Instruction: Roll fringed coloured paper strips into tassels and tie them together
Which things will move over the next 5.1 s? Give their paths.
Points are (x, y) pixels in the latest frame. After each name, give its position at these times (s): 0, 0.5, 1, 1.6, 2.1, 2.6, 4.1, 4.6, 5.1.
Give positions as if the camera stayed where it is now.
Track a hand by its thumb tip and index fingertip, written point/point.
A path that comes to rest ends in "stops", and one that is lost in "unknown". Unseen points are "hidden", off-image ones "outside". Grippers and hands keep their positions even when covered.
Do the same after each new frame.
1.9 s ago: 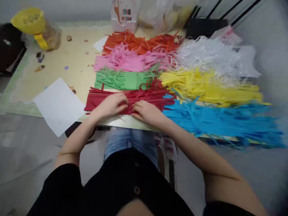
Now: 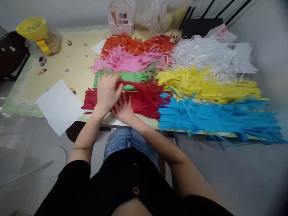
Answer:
red fringed paper strip: (126, 84) (131, 58) (140, 8) (143, 52) (140, 57) (143, 58) (147, 67) (149, 67) (150, 69)
right hand: (112, 109)/(113, 100) (112, 110)/(113, 101) (121, 110)/(121, 108) (164, 53)/(160, 51) (160, 47)/(158, 45) (174, 53)/(166, 53) (156, 64)/(173, 65) (160, 74)/(179, 66) (160, 73)/(179, 74)

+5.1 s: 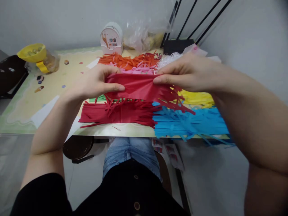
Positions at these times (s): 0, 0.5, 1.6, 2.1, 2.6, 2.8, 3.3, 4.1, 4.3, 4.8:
red fringed paper strip: (138, 86) (133, 87) (132, 90) (131, 88) (132, 92) (132, 92) (133, 95) (133, 94) (133, 96) (138, 99)
left hand: (127, 93)/(115, 90) (114, 89)/(115, 91) (121, 92)/(114, 94) (116, 89)/(114, 95) (122, 97)/(111, 101) (121, 101)/(119, 92) (130, 98)/(124, 107) (121, 98)/(123, 101) (117, 103)/(122, 107) (130, 101)/(132, 103)
right hand: (147, 88)/(163, 88) (149, 86)/(146, 82) (144, 90)/(147, 90) (146, 89)/(144, 87) (145, 94)/(142, 86) (147, 92)/(145, 92) (138, 97)/(139, 96) (145, 98)/(144, 97) (147, 99)/(145, 102) (149, 108)/(141, 111)

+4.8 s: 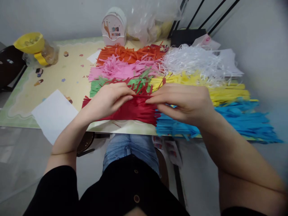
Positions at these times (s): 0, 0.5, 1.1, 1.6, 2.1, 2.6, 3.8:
red fringed paper strip: (141, 96) (136, 95) (135, 98) (124, 92) (119, 91) (126, 99) (128, 97)
left hand: (132, 98)/(134, 100) (130, 94)/(134, 92) (131, 97)/(130, 99) (122, 95)/(125, 91) (105, 86)/(109, 86) (117, 93)/(116, 90) (128, 93)/(124, 95)
right hand: (153, 106)/(144, 109) (138, 100)/(141, 105) (136, 101)/(141, 106) (123, 98)/(123, 99) (130, 92)/(124, 94) (180, 90)/(175, 82) (176, 92)/(172, 92)

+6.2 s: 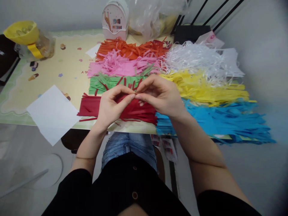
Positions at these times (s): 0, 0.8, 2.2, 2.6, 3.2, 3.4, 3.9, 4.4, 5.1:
red fringed paper strip: (135, 96) hidden (80, 101) (45, 84) (49, 92) stops
red fringed paper strip: (127, 112) (127, 112) (127, 112) (127, 112) (127, 112) (127, 112) (127, 112) (128, 107) (126, 104)
thin twist tie: (136, 94) (128, 95) hidden hidden hidden hidden hidden hidden hidden
left hand: (142, 97)/(134, 97) (131, 97)/(125, 97) (90, 75)/(92, 82) (64, 82)/(60, 84) (109, 108)/(108, 100) (96, 106)/(95, 102) (125, 119)/(125, 113) (123, 115)/(123, 116) (119, 105)/(121, 106)
right hand: (132, 100)/(137, 96) (127, 97)/(125, 95) (110, 76)/(111, 72) (130, 110)/(127, 108) (138, 105)/(137, 97) (143, 105)/(143, 98) (137, 115)/(136, 115) (137, 115)/(138, 114) (123, 118)/(119, 111)

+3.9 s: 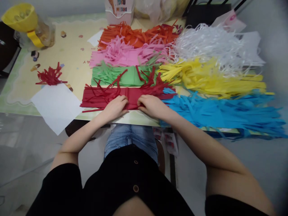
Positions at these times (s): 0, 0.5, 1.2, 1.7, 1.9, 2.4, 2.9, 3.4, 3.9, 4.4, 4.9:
red fringed paper strip: (130, 98) (130, 98) (128, 94) (129, 91) (129, 90) (142, 60) outside (146, 60) (150, 55) (146, 56) (154, 58)
left hand: (128, 111)/(127, 105) (125, 106)/(125, 108) (122, 97)/(123, 97) (119, 94)/(121, 91) (117, 93)/(120, 89) unknown
right hand: (139, 107)/(138, 107) (139, 107)/(140, 106) (125, 110)/(121, 103) (118, 107)/(120, 101) (114, 110)/(115, 101) (109, 113)/(111, 100) (125, 111)/(121, 107) (153, 63)/(143, 54) (175, 51)/(172, 36) (189, 62)/(170, 52) (168, 66)/(168, 41)

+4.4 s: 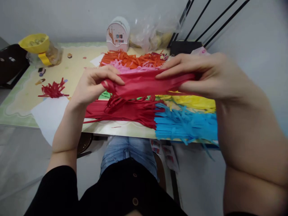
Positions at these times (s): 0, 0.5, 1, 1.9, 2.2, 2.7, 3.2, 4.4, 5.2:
red fringed paper strip: (140, 83) (145, 84) (141, 77) (145, 83) (143, 84) (145, 81) (143, 81) (142, 78) (141, 81)
left hand: (117, 84)/(119, 85) (133, 89)/(121, 88) (127, 78)/(119, 75) (141, 93)/(132, 89) (136, 95)/(127, 87) (125, 86)/(130, 83) (120, 87)/(122, 92) (121, 80)/(122, 83) (127, 84)/(122, 85)
right hand: (173, 86)/(158, 79) (158, 88)/(155, 72) (156, 77)/(158, 77) (168, 83)/(157, 90) (169, 84)/(158, 87) (169, 79)/(160, 74) (173, 85)/(164, 87) (158, 79)/(157, 75) (156, 83)/(158, 83)

